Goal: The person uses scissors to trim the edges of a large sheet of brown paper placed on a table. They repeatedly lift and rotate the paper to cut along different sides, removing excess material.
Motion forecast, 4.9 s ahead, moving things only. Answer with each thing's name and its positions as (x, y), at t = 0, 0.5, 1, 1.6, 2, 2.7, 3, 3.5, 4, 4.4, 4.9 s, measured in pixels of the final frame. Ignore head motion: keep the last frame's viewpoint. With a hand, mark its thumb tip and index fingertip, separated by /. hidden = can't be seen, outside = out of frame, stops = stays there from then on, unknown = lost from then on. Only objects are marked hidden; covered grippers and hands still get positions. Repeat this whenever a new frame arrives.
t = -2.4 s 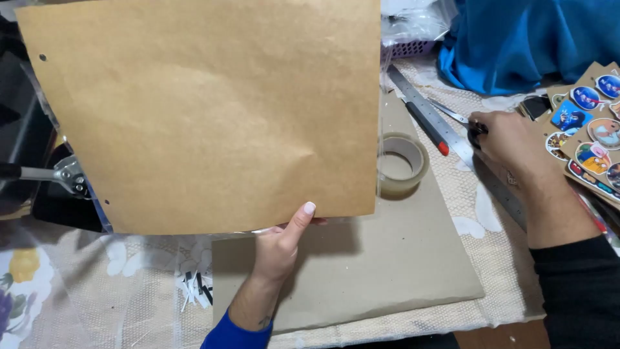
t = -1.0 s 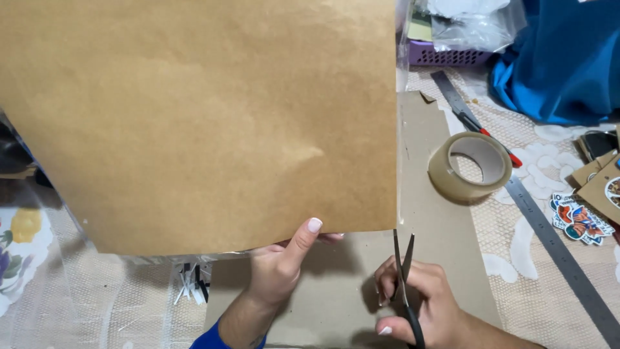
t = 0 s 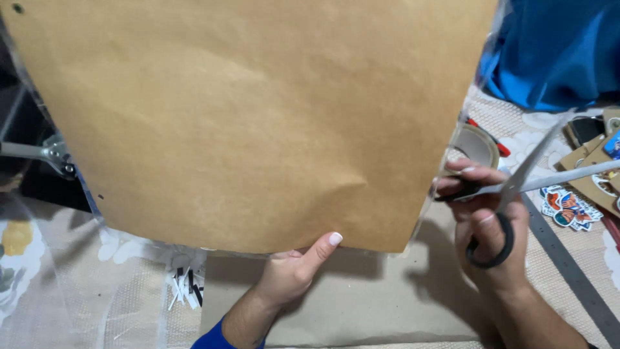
tape-covered brown paper sheet: (252, 121) (344, 121) (345, 158) (317, 185) (322, 197) (249, 215) (279, 127) (266, 133) (187, 120) (229, 151) (244, 154)
black-handled scissors: (510, 189) (616, 42) (422, 192) (457, 209) (473, 200) outside (608, 101) outside (418, 247) (410, 266) (416, 266)
left hand: (333, 239)/(336, 223) (354, 251)/(359, 229) (308, 252)/(322, 170) (331, 217)/(328, 215) (339, 251)/(332, 225) (306, 252)/(299, 237) (295, 226)/(300, 225) (316, 230)/(308, 206) (266, 202)/(289, 222) (276, 216)/(296, 234) (284, 218)/(302, 239)
right hand: (481, 216)/(469, 175) (523, 118)/(538, 17) (446, 150)/(411, 116) (424, 213)/(432, 189) (459, 207)/(440, 198) (537, 126)/(578, 88) (500, 128)/(546, 84) (534, 103)/(584, 62) (395, 283)/(403, 268) (381, 287)/(399, 285) (384, 283)/(405, 285)

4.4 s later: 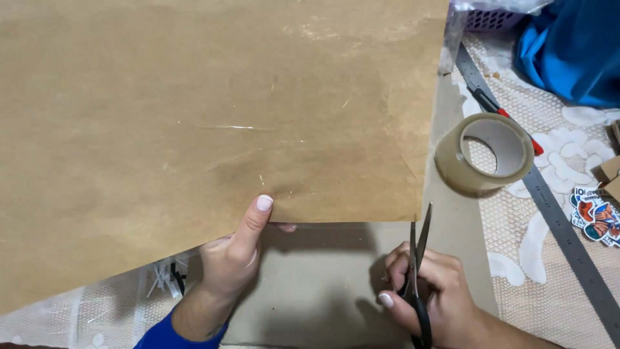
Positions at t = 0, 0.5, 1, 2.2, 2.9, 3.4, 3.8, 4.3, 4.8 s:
tape-covered brown paper sheet: (213, 121) (230, 127) (225, 124) (228, 120) (220, 115) (218, 114) (219, 112) (220, 109) (212, 103)
black-handled scissors: (415, 271) (422, 272) (415, 276) (421, 267) (420, 264) (420, 260) (427, 259) (493, 214) (469, 239)
left hand: (266, 202)/(287, 223) (274, 206)/(293, 231) (270, 205)/(289, 227) (276, 208)/(292, 232) (274, 208)/(293, 233) (272, 207)/(293, 232) (266, 208)/(271, 228) (267, 205)/(256, 182) (261, 202)/(262, 207)
right hand: (378, 293)/(399, 290) (383, 289)/(406, 291) (377, 292)/(397, 286) (378, 287)/(404, 292) (378, 282)/(405, 292) (376, 279)/(405, 291) (391, 281)/(410, 279) (468, 232)/(449, 218) (435, 279)/(422, 251)

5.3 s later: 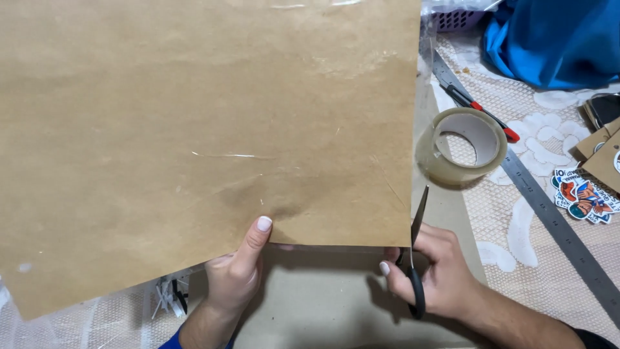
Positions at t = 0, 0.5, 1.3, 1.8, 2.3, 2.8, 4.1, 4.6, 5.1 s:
tape-covered brown paper sheet: (205, 131) (216, 139) (217, 138) (218, 138) (217, 137) (226, 138) (212, 123) (286, 193) (289, 198)
black-handled scissors: (411, 252) (419, 245) (422, 237) (423, 234) (425, 240) (451, 213) (449, 194) (436, 228) (409, 285)
left hand: (263, 221)/(275, 239) (275, 231)/(286, 237) (278, 234)/(294, 247) (280, 234)/(298, 249) (278, 231)/(293, 248) (276, 234)/(264, 210) (278, 218)/(287, 233) (283, 266)/outside (410, 263)/(424, 233)
right hand: (384, 263)/(394, 262) (390, 262)/(398, 263) (391, 259)/(399, 259) (392, 257)/(401, 260) (396, 264)/(402, 264) (406, 237)/(419, 237) (411, 219)/(423, 200) (400, 254)/(411, 242) outside/(404, 312)

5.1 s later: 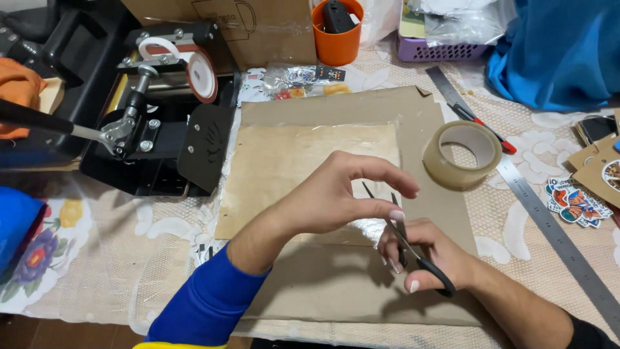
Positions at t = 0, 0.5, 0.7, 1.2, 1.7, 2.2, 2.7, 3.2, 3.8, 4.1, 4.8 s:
black-handled scissors: (404, 242) (409, 235) (414, 231) (440, 199) (453, 186) (445, 191) (432, 195) (424, 201) (435, 205) (437, 201) (612, 317)
left hand: (403, 214)/(414, 194) (380, 204)/(395, 159) (371, 205)/(378, 190) (349, 234)/(377, 207) outside (345, 283)/(330, 270) (300, 287)/(312, 297) (347, 260)/(361, 244) (380, 268)/(389, 221) (361, 244)/(344, 180) (322, 242)/(329, 224)
right hand: (409, 285)/(401, 270) (443, 281)/(399, 271) (465, 271)/(409, 270) (473, 229)/(421, 228) (454, 207)/(428, 208) (436, 215)/(420, 214) (421, 216)/(411, 218) (398, 224)/(402, 219) (390, 230)/(406, 225) (394, 224)/(408, 218) (572, 332)/(595, 333)

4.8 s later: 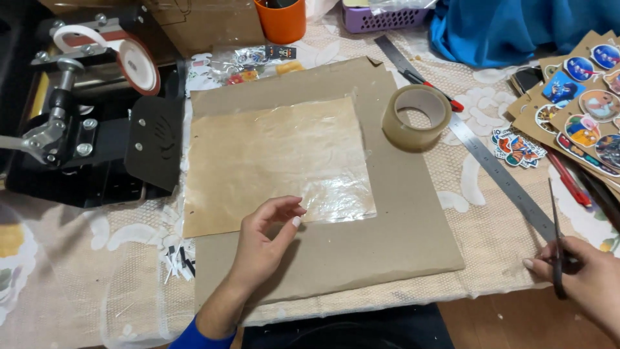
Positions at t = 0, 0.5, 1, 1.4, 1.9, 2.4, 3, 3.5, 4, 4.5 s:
tape-covered brown paper sheet: (277, 165) (277, 165) (281, 168) (283, 167) (280, 167) (220, 88) (213, 89) (213, 95) (223, 97) (227, 101)
black-handled scissors: (557, 242) (435, 208) (398, 177) (401, 174) (413, 153) (417, 113) (398, 153) (422, 124) (410, 132) (410, 150)
left hand: (296, 221)/(300, 201) (189, 223)/(166, 202) (179, 210)/(177, 203) (149, 219)/(212, 180) (286, 208)/(293, 214) (246, 174)/(266, 195) (246, 183)/(272, 203) (240, 191)/(263, 209) (245, 197)/(270, 220) (247, 197)/(275, 216)
right hand: (528, 262)/(545, 259) (422, 230)/(423, 201) (384, 195)/(389, 193) (386, 189)/(391, 186) (396, 171)/(401, 168) (394, 136)/(400, 137) (373, 180)/(381, 167) (385, 149)/(402, 146) (374, 174)/(385, 166) (378, 182)/(394, 177)

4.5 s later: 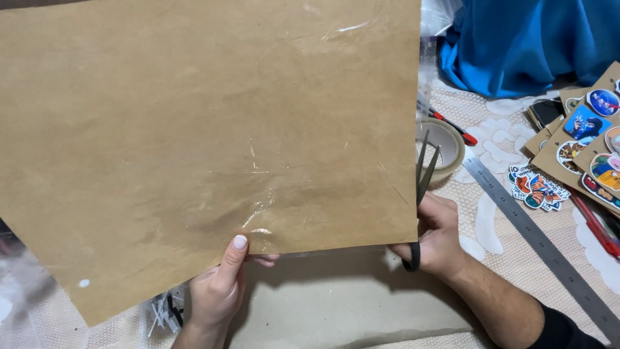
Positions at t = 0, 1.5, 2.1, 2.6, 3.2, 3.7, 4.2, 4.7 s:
tape-covered brown paper sheet: (223, 134) (230, 132) (232, 134) (231, 134) (230, 133) (235, 140) (245, 147) (246, 147)
black-handled scissors: (419, 194) (425, 195) (427, 190) (425, 187) (424, 184) (431, 186) (443, 182) (444, 179)
left hand: (241, 239)/(271, 259) (246, 238)/(272, 261) (247, 241)/(274, 263) (248, 241)/(274, 261) (248, 240)/(274, 262) (252, 240)/(274, 262) (259, 243)/(279, 265) (259, 243)/(281, 266)
right hand: (384, 228)/(402, 223) (387, 246)/(408, 222) (387, 241)/(413, 224) (391, 250)/(409, 221) (385, 218)/(404, 216) (388, 221)/(418, 222) (397, 214)/(419, 211) (396, 216)/(420, 212)

